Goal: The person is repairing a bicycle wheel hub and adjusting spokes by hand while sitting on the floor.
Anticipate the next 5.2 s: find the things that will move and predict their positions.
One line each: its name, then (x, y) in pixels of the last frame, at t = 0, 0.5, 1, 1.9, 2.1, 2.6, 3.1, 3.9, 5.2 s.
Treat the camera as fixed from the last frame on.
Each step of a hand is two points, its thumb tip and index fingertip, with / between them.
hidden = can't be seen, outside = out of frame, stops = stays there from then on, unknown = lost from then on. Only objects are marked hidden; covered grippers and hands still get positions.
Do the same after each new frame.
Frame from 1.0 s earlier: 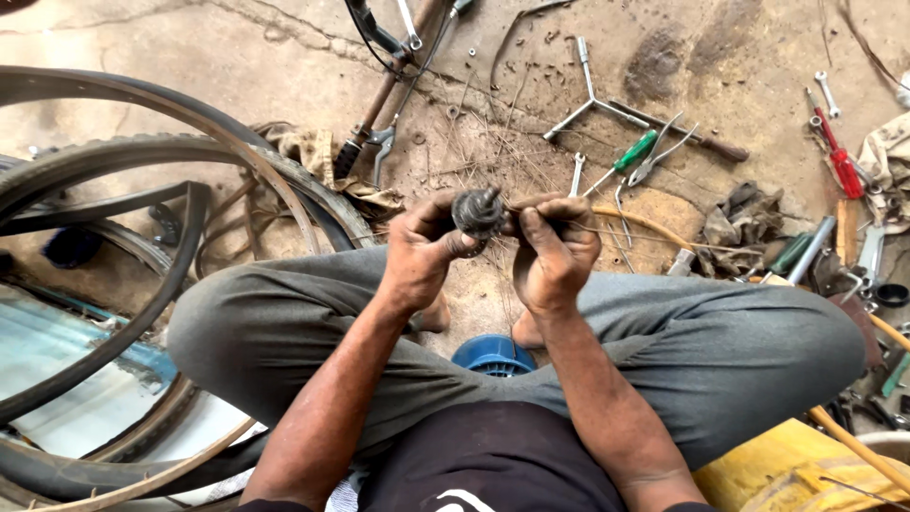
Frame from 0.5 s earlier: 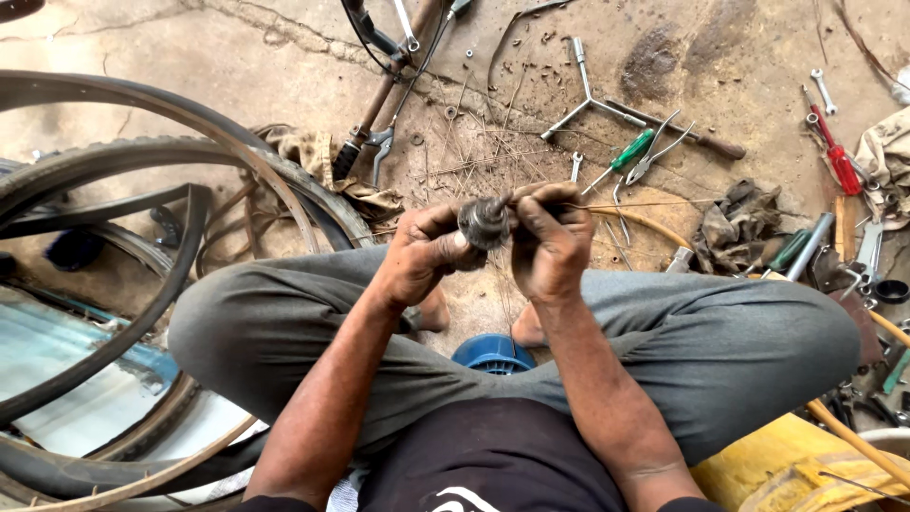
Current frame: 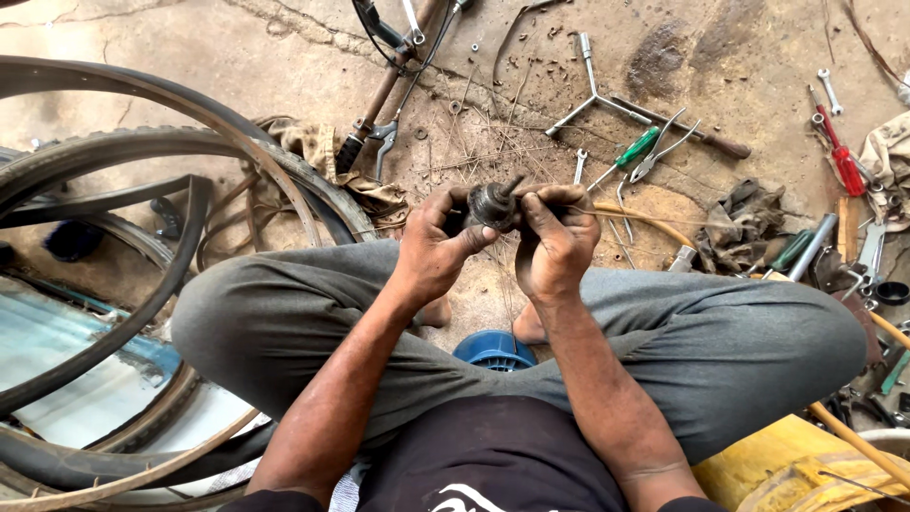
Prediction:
dark metal bicycle wheel hub: (491, 206) (489, 191) (474, 200) (492, 208) (486, 205) (478, 199) (476, 199) (485, 212) (456, 176)
thin wire spoke: (620, 215) (627, 219) (625, 249) (628, 201) (627, 197) (630, 226) (618, 207) (611, 199) hidden
left hand: (498, 232)/(484, 203) (491, 217)/(479, 186) (489, 213)/(460, 191) (490, 237)/(487, 191) (477, 230)/(489, 192) (468, 224)/(480, 187) (459, 218)/(486, 198) (486, 242)/(488, 212) (464, 203)/(465, 173)
right hand: (535, 201)/(546, 199) (529, 208)/(540, 202) (504, 221)/(518, 223) (545, 189)/(553, 185) (556, 196)/(564, 188) (534, 216)/(541, 215) (535, 208)/(542, 201) (525, 200)/(533, 195) (507, 215)/(513, 213)

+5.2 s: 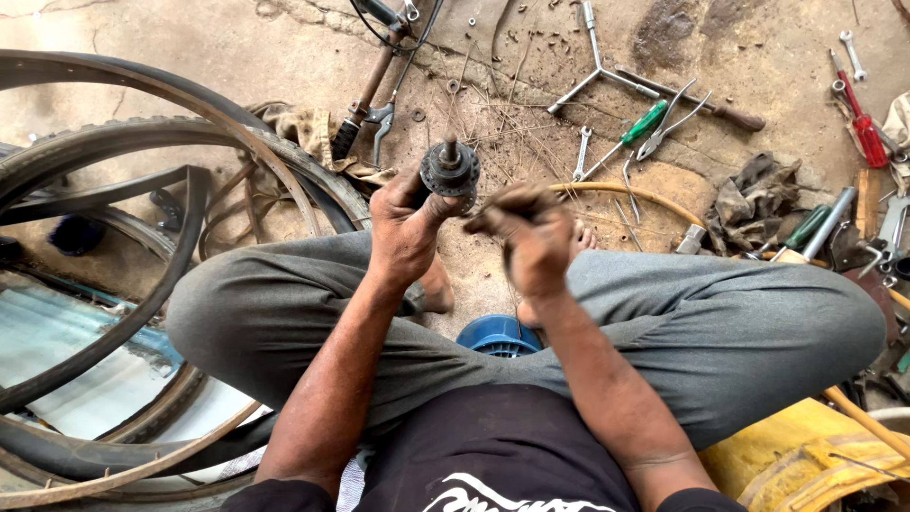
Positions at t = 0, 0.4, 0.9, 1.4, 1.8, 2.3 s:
dark metal bicycle wheel hub: (449, 168) (456, 174) (446, 170) (438, 184) (446, 165) (445, 176)
thin wire spoke: hidden (602, 221) (619, 218) (620, 226) (603, 267) hidden
left hand: (458, 196)/(459, 164) (465, 200)/(456, 155) (462, 196)/(452, 160) (470, 200)/(443, 168) (458, 193)/(439, 156) (462, 200)/(441, 164)

